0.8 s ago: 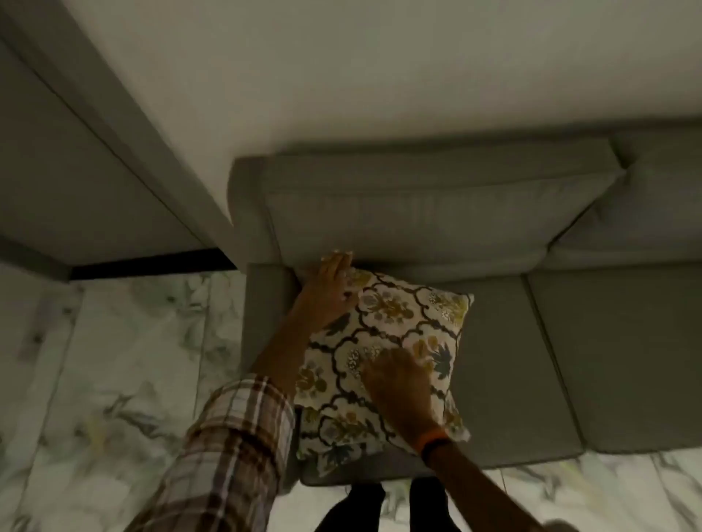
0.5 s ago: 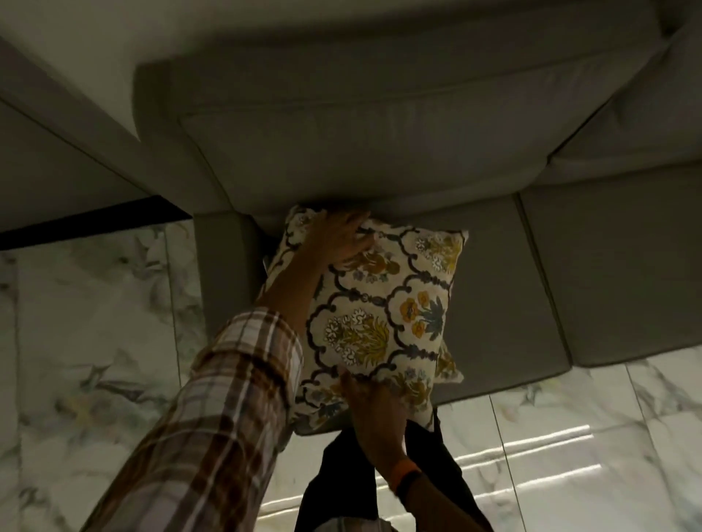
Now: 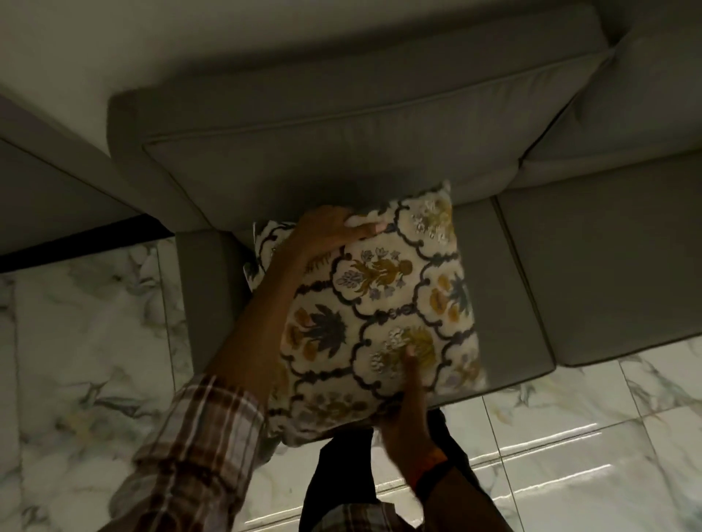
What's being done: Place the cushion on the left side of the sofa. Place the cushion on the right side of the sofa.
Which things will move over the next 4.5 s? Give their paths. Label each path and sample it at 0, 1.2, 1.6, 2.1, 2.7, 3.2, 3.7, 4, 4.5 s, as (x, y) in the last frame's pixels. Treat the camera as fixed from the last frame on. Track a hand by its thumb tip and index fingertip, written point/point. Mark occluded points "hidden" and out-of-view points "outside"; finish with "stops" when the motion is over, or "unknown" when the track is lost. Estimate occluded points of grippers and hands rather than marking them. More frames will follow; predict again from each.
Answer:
floral patterned cushion: (371, 318) (535, 189) (516, 199) stops
floral patterned cushion: hidden (333, 329) (333, 329) (338, 333) (469, 274) (636, 221) (697, 154) (674, 160) (693, 173)
left hand: (383, 223)/(356, 224) (527, 215)/(487, 197) (456, 250)/(425, 228) (283, 304)/(255, 327) (452, 303)/(402, 281) (650, 251)/(609, 226) outside outside outside/(690, 166)
right hand: (402, 351)/(394, 341) (584, 206)/(594, 173) (482, 271)/(490, 255) (361, 299)/(376, 281) (523, 275)/(515, 240) outside outside outside outside

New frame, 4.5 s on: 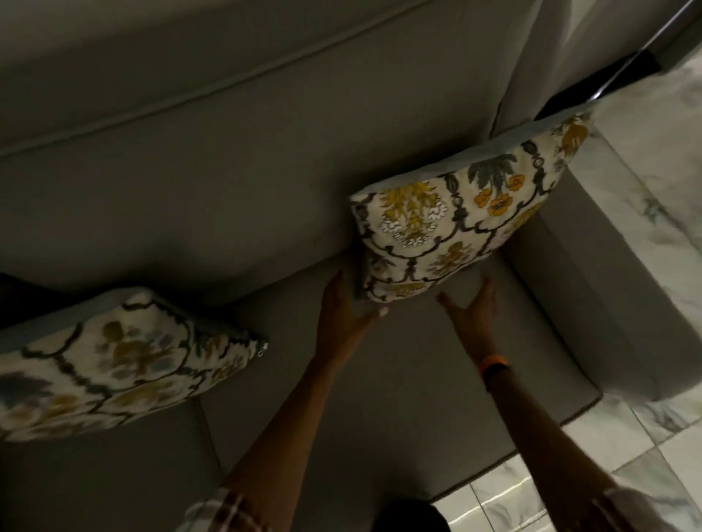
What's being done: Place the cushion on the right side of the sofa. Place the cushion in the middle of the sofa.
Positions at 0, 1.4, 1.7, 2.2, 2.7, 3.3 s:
floral patterned cushion: (110, 367) (110, 367) (110, 367) (110, 367) (132, 342) (133, 346)
left hand: (391, 306)/(351, 268) outside outside outside (44, 441)/(23, 390) (49, 432)/(35, 391)
right hand: (435, 293)/(482, 271) outside outside outside (161, 390)/(225, 324) (160, 398)/(217, 342)

